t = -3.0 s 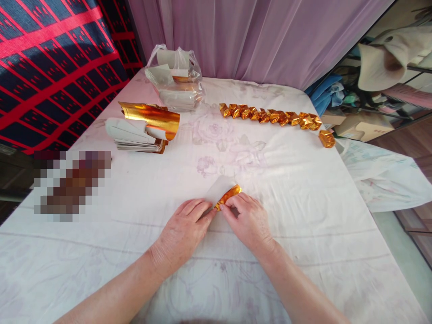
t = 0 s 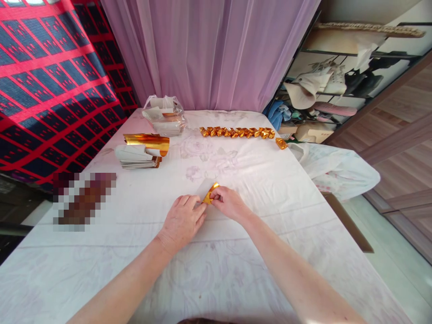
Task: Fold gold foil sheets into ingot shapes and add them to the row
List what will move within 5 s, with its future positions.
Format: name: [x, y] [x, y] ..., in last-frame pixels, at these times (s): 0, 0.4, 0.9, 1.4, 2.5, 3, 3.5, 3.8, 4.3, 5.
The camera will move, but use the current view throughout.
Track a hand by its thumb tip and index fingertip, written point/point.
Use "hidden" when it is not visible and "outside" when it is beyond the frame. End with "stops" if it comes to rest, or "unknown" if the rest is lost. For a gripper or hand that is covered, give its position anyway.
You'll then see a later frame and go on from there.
left hand: [202, 213]/[205, 207] [200, 214]/[203, 206] [200, 214]/[201, 209] [207, 214]/[207, 206] [206, 198]/[201, 200] [200, 194]/[200, 197] [205, 210]/[206, 201] [208, 217]/[208, 208] [210, 218]/[211, 207] [212, 221]/[214, 206]
right hand: [214, 202]/[211, 202] [214, 201]/[211, 201] [215, 201]/[210, 201] [216, 198]/[209, 199] [225, 205]/[218, 200] [222, 201]/[216, 200] [216, 209]/[214, 209] [218, 209]/[215, 208] [220, 205]/[219, 208] [220, 202]/[221, 206]

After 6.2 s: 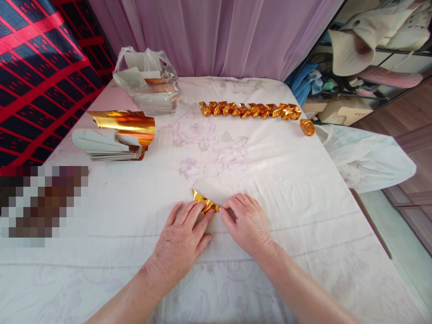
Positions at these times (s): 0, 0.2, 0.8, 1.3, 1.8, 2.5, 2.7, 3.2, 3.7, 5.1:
gold foil sheet with white backing: [207, 201] [207, 200] [206, 200] [207, 200] [206, 200] [208, 202] [210, 205] [215, 216] stops
left hand: [210, 231]/[212, 211] [210, 231]/[212, 211] [209, 231]/[212, 210] [205, 229]/[209, 213] [201, 226]/[208, 213] [204, 226]/[214, 217] [193, 216]/[205, 209] [199, 232]/[209, 223] [200, 234]/[205, 229] [207, 223]/[204, 221]
right hand: [224, 207]/[225, 213] [224, 207]/[224, 210] [217, 208]/[218, 209] [224, 206]/[217, 207] [215, 207]/[216, 207] [220, 212]/[216, 214] [219, 215]/[219, 213] [211, 214]/[222, 214] [218, 220]/[221, 214] [227, 217]/[219, 211]

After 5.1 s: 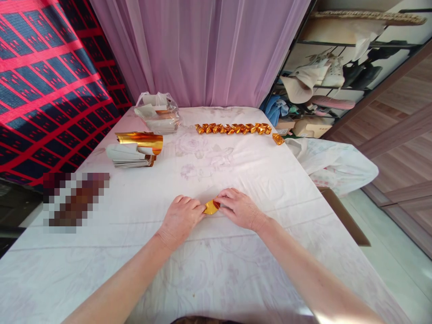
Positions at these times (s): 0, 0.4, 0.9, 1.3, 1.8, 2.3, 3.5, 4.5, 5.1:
gold foil sheet with white backing: [211, 206] [207, 207] [206, 208] [206, 207] [205, 201] [204, 201] [207, 201] [207, 206] [207, 206]
left hand: [204, 213]/[201, 211] [199, 211]/[200, 210] [196, 211]/[200, 207] [198, 209]/[203, 206] [196, 202]/[195, 206] [194, 202]/[197, 199] [195, 206]/[199, 206] [198, 215]/[197, 207] [204, 214]/[203, 206]
right hand: [220, 207]/[213, 203] [215, 207]/[213, 206] [214, 210]/[208, 207] [213, 206]/[209, 207] [212, 197]/[212, 199] [213, 196]/[211, 199] [219, 201]/[217, 201] [226, 199]/[216, 197] [224, 203]/[214, 204]

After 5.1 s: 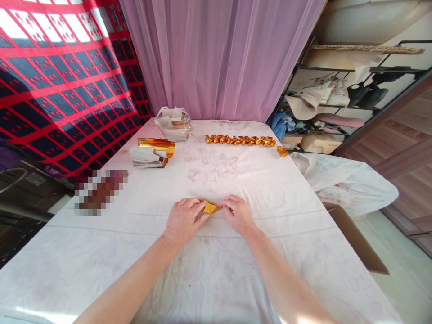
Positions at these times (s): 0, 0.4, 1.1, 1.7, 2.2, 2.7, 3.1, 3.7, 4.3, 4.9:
gold foil sheet with white backing: [210, 207] [209, 201] [213, 194] [213, 192] [213, 189] [212, 192] stops
left hand: [206, 214]/[206, 206] [207, 206]/[209, 199] [206, 193]/[212, 193] [211, 204]/[212, 201] [209, 200]/[212, 199] [206, 204]/[210, 203] [204, 207]/[209, 205] [203, 208]/[210, 205] stops
right hand: [226, 206]/[216, 207] [220, 211]/[211, 209] [218, 207]/[213, 204] [216, 203]/[214, 203] [218, 203]/[212, 201] [217, 201]/[215, 204] stops

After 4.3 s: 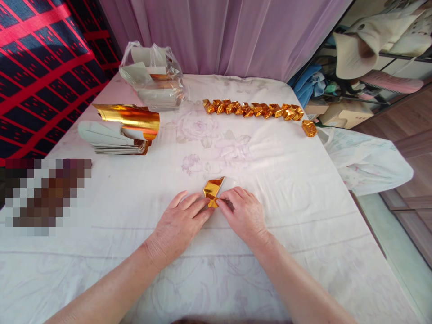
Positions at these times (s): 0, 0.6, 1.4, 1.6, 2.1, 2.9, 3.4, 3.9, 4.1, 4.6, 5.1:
right hand: [220, 197]/[221, 202] [219, 198]/[220, 202] [220, 203]/[215, 203] [221, 208]/[215, 203] [221, 209]/[214, 203] [221, 209]/[214, 202] [223, 211]/[216, 202] [232, 215]/[225, 203] [227, 217]/[222, 204] [232, 216]/[225, 205] [222, 217]/[217, 208]

